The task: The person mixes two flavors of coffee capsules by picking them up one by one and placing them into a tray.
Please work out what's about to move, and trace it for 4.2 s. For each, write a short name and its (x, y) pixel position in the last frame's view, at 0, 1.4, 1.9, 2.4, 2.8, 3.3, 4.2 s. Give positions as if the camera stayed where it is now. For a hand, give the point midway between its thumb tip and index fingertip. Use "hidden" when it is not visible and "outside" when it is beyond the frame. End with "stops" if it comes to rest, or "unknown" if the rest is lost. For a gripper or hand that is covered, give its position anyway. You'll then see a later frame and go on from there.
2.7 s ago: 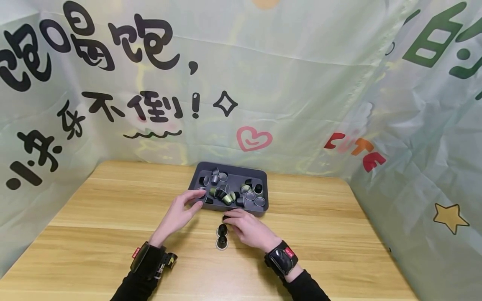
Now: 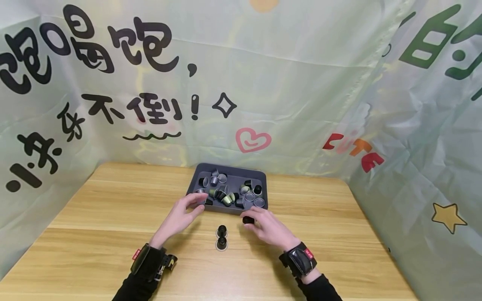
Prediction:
black coffee capsule: (248, 220) (245, 188) (243, 179) (235, 190) stops
right hand: (246, 223) (243, 189) (240, 180) (243, 175) (256, 184) (267, 197) (266, 199)

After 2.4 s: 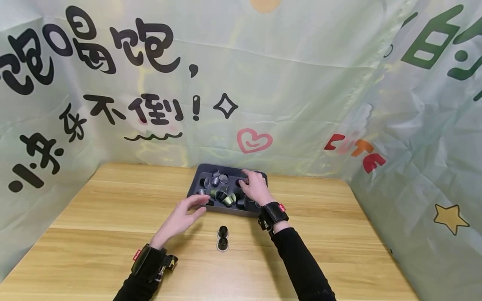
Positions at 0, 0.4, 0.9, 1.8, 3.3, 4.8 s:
black coffee capsule: (223, 231) (223, 231) (223, 231) (223, 232) (209, 233) (201, 200)
left hand: (211, 205) (213, 206) (224, 219) (226, 235) (216, 236) (197, 197)
right hand: (244, 176) (257, 184) (268, 197) (267, 200) (265, 201) (258, 206)

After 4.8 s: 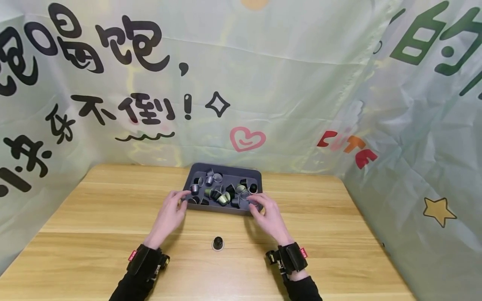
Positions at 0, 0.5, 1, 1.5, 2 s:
right hand: (252, 204) (238, 219) (224, 238) (217, 248) (217, 248)

